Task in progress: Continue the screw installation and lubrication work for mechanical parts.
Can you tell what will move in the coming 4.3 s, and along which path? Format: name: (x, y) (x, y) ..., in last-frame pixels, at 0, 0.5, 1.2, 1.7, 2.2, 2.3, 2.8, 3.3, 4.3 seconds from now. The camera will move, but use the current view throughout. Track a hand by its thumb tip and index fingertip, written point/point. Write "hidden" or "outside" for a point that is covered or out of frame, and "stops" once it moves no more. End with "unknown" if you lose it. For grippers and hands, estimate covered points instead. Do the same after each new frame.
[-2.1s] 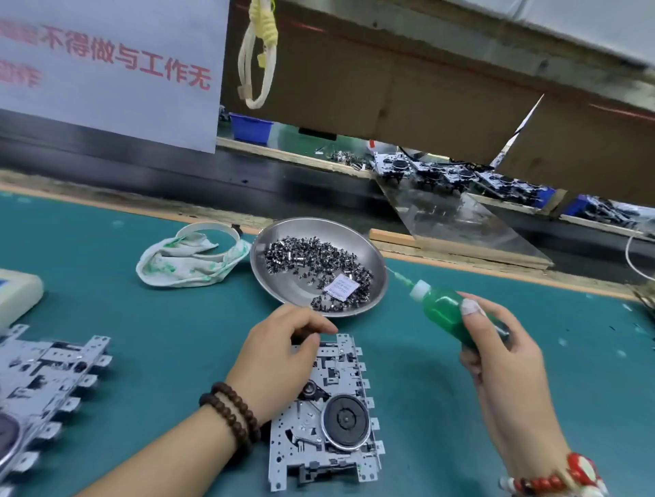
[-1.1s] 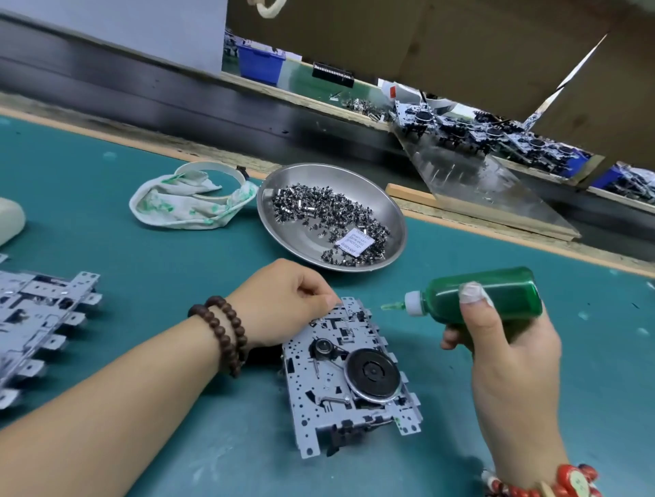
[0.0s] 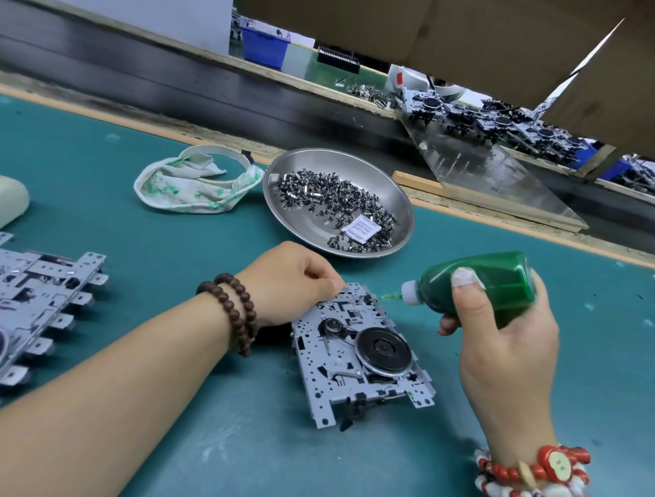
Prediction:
green squeeze bottle with needle tip: (473, 284) (474, 285) (473, 285) (476, 284) (482, 284) (484, 285) (477, 285) (489, 285) (423, 312)
left hand: (342, 283)/(351, 296) (344, 282)/(350, 295) (345, 282)/(350, 293) (345, 281)/(350, 295) (345, 281)/(351, 296) (346, 283)/(352, 296) (347, 281)/(354, 294) (350, 275)/(355, 287) (334, 268)/(349, 278)
right hand: (468, 274)/(467, 273) (465, 272)/(466, 273) (466, 273)/(467, 272) (468, 272)/(469, 271) (477, 273)/(476, 272) (477, 271)/(474, 272) (467, 271)/(470, 274) (487, 265)/(478, 279) (414, 294)/(402, 295)

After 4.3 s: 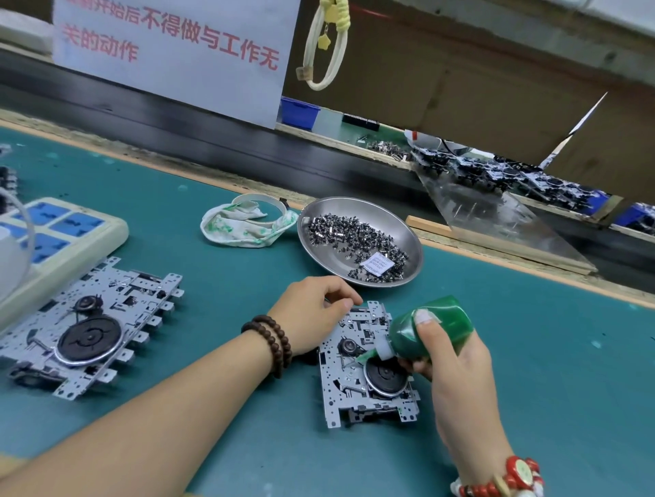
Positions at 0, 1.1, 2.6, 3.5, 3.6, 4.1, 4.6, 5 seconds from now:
green squeeze bottle with needle tip: (425, 330) (446, 310) hidden hidden hidden hidden (462, 326) (462, 326)
metal cassette mechanism with black flywheel: (366, 364) (361, 359) (457, 250) (469, 181) stops
metal cassette mechanism with black flywheel: (99, 325) (99, 325) (99, 325) (99, 325) (99, 325) (99, 325) (133, 328) (184, 327)
left hand: (353, 294)/(365, 302) (339, 379)/(321, 317) (456, 237)/(466, 217) (466, 174)/(453, 148) (462, 177)/(452, 142) (117, 350)/(163, 218) (71, 390)/(201, 265) (165, 373)/(241, 257)
right hand: (416, 313)/(408, 317) (442, 292)/(447, 278) (496, 250)/(487, 250) (504, 183)/(492, 179) (484, 188)/(468, 184) (251, 259)/(253, 244) (307, 248)/(291, 223) (326, 252)/(327, 239)

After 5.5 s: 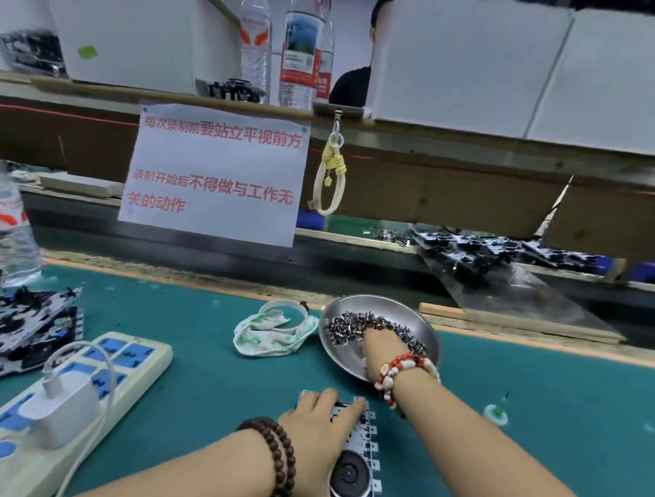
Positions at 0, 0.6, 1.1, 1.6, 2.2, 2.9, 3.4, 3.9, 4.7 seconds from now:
metal cassette mechanism with black flywheel: (340, 456) (371, 465) (370, 483) (365, 487) stops
left hand: (354, 493)/(372, 386) outside/(390, 393) outside/(387, 405) (372, 403)/(368, 389) (375, 410)/(381, 418) (375, 414)/(377, 416) (374, 416)/(376, 421) (374, 411)/(373, 418) (365, 400)/(367, 404)

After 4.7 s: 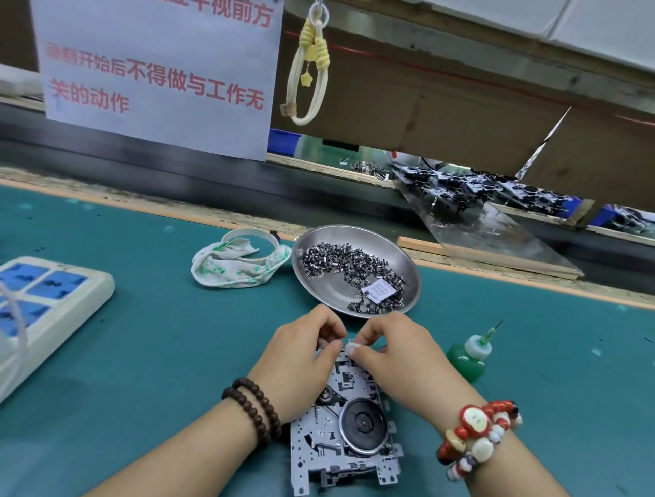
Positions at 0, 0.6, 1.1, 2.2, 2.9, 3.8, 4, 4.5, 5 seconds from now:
left hand: (344, 332)/(347, 336) (342, 334)/(347, 338) (349, 334)/(353, 337) (361, 340)/(363, 348) (363, 342)/(363, 351) (360, 349)/(362, 356) (361, 350)/(361, 355) (358, 359)/(371, 359) (345, 349)/(369, 349)
right hand: (339, 340)/(355, 351) (346, 337)/(351, 334) (371, 337)/(373, 343) (360, 356)/(365, 361) (359, 355)/(363, 364) (358, 359)/(357, 356) (358, 359)/(360, 354) (361, 359)/(364, 349) (378, 376)/(378, 365)

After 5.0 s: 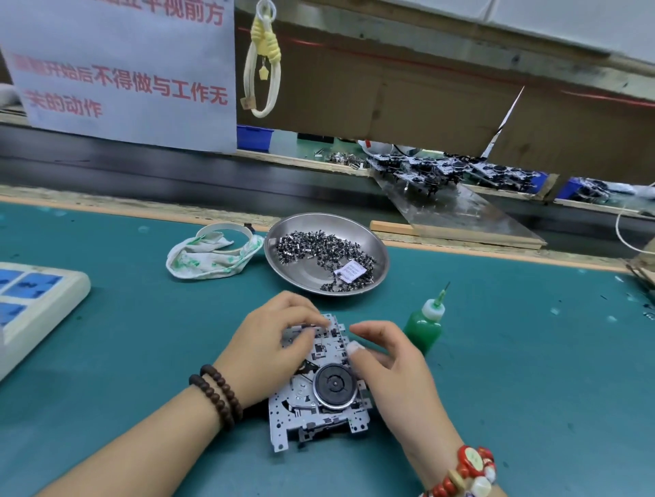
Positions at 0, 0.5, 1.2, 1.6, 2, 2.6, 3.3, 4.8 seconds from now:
green squeeze bottle with needle tip: (423, 330) (423, 330) (445, 318) (423, 303) (412, 310) (412, 313) (415, 314) (432, 311)
metal cassette mechanism with black flywheel: (318, 380) (317, 378) (333, 379) (335, 377) (336, 380) (338, 379) (338, 380) (335, 385)
left hand: (314, 323)/(335, 320) (307, 320)/(310, 321) (320, 324)/(323, 331) stops
right hand: (347, 344)/(344, 334) (413, 338)/(460, 298) (439, 318)/(441, 296) (411, 304)/(412, 287) (407, 312)/(405, 299) (408, 310)/(409, 303) (407, 311)/(414, 305) (426, 294)/(427, 301)

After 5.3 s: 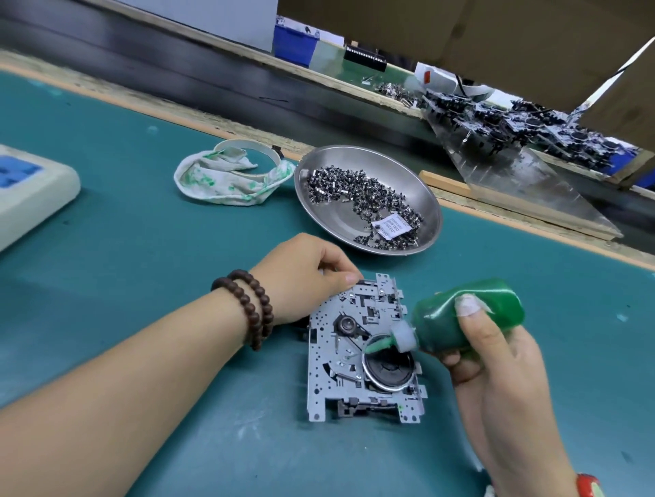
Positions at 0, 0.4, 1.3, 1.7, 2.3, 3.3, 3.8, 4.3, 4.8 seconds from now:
green squeeze bottle with needle tip: (461, 316) (451, 314) (447, 315) (459, 314) (487, 311) (457, 313) (471, 326) (478, 313) hidden
metal cassette mechanism with black flywheel: (363, 348) (365, 348) (366, 348) (366, 349) (362, 347) (361, 337) (362, 244) (503, 177) (535, 199)
left hand: (363, 273)/(366, 283) (363, 275)/(368, 282) (364, 274)/(367, 280) (363, 275)/(367, 281) (363, 272)/(367, 276) (326, 342)/(328, 285) (326, 251)/(325, 197) (465, 174)/(460, 124) (514, 186)/(504, 161)
right hand: (476, 311)/(434, 305) (460, 311)/(421, 294) (450, 306)/(416, 293) (450, 291)/(429, 297) (511, 290)/(459, 285) (424, 326)/(450, 283) (438, 333)/(483, 277) (560, 187)/(541, 173) (566, 201)/(563, 220)

